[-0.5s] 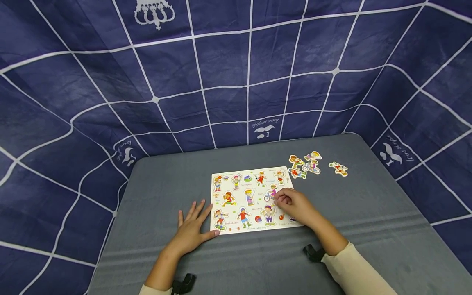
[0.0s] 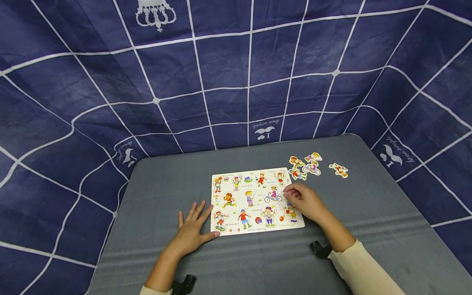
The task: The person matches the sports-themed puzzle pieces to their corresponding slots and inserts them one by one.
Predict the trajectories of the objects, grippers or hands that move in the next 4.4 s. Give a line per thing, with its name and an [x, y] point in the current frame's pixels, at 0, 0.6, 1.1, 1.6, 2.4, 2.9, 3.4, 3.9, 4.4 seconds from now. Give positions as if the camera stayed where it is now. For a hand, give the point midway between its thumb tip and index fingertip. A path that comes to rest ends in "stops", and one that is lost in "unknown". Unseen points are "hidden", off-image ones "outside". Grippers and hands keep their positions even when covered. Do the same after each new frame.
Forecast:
right hand: [284, 197] [295, 185] [300, 178] [298, 175] [298, 178] [300, 179] [301, 179] [300, 180] [295, 184]

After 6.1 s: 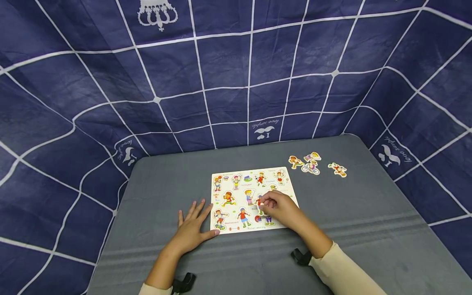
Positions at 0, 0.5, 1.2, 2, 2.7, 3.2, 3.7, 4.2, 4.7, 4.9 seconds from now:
roller-skating child puzzle piece: [261, 205] [251, 213] [244, 217] stops
right hand: [258, 208] [248, 217] [240, 221] [241, 221] [251, 202] [262, 195] [279, 186] [291, 180] [299, 175] [303, 173]

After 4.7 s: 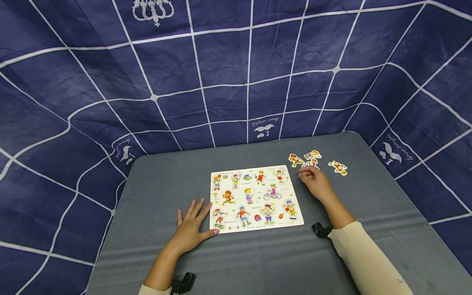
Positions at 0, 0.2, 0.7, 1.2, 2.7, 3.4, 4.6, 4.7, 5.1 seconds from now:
cyclist puzzle piece: [310, 165] [310, 165] [310, 165] [310, 165] [307, 172] [301, 178] [280, 191] [278, 191] [273, 193]
right hand: [299, 174] [303, 171] [312, 167] [312, 165] [308, 173] [301, 179] [280, 191] [279, 192] [274, 193]

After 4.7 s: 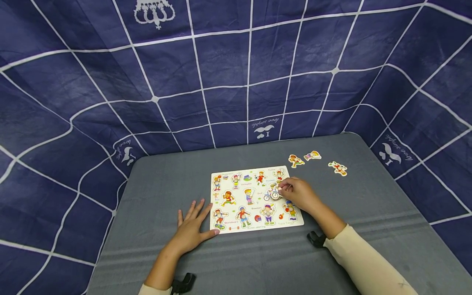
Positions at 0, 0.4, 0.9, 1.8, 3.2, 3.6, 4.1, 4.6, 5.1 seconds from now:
right hand: [279, 192] [274, 193] [271, 195] [270, 195] [300, 180] [314, 176] [330, 170] [340, 169] [340, 170]

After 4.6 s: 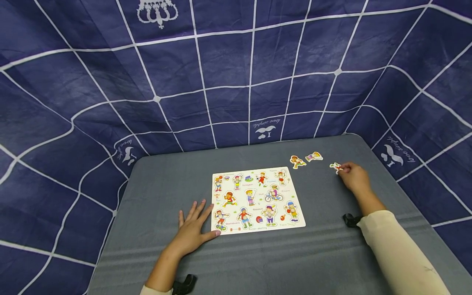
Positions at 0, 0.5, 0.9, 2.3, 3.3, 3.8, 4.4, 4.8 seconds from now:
red-shirted football player puzzle piece: [338, 168] [338, 168] [338, 169] [329, 170] [311, 170] [300, 170] [286, 172] [280, 174]
right hand: [342, 170] [342, 171] [341, 171] [332, 170] [313, 168] [302, 169] [287, 172] [278, 174]

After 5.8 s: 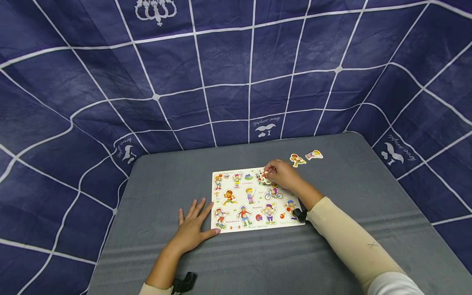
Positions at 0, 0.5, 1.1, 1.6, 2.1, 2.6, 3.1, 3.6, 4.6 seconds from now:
right hand: [264, 174] [262, 178] [260, 178] [260, 176] [262, 171] [270, 170] [277, 168] [285, 166] [299, 160]

